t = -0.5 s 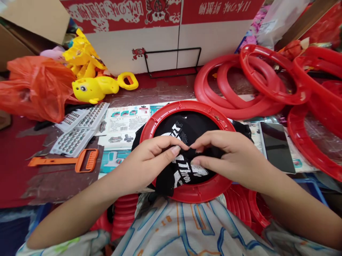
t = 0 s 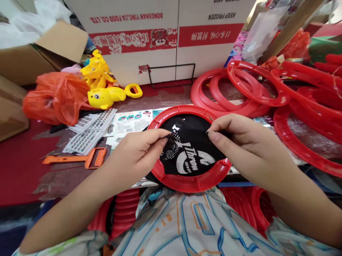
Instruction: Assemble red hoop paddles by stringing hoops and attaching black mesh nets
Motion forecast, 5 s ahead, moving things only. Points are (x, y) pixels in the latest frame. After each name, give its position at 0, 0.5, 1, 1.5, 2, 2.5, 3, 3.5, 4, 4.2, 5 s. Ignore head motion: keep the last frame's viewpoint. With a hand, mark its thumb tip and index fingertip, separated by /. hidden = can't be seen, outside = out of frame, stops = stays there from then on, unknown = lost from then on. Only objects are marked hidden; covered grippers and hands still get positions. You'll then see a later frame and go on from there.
black mesh net with white logo: (190, 153) (214, 125) (198, 154) (186, 140) (183, 136) (184, 139) (185, 144) stops
red plastic hoop: (188, 148) (188, 148) (188, 148) (187, 151) (185, 149) (186, 152) (187, 154) (188, 158) stops
left hand: (165, 141)/(174, 141) (170, 123)/(186, 119) (175, 140)/(174, 147) (177, 114)/(174, 117) (174, 109)/(172, 113) (173, 110)/(171, 114) (169, 113)/(169, 115) (175, 113)/(177, 117) (177, 114)/(177, 118) (177, 114)/(177, 118) (177, 116)/(177, 115)
right hand: (209, 132)/(208, 136) (221, 91)/(223, 99) (196, 128)/(201, 132) (184, 112)/(179, 114) (183, 112)/(176, 113) (181, 115)/(177, 116) (181, 113)/(179, 112) (187, 115)/(182, 117) (187, 116)/(182, 117) (187, 116)/(182, 116) (187, 117)/(183, 119)

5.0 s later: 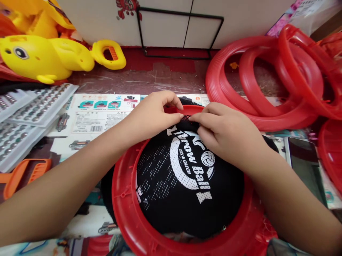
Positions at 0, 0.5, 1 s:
left hand: (181, 116)/(182, 112) (175, 116)/(185, 109) (186, 117)/(187, 123)
right hand: (200, 122)/(191, 121) (207, 123)/(196, 121) (207, 120)/(196, 122)

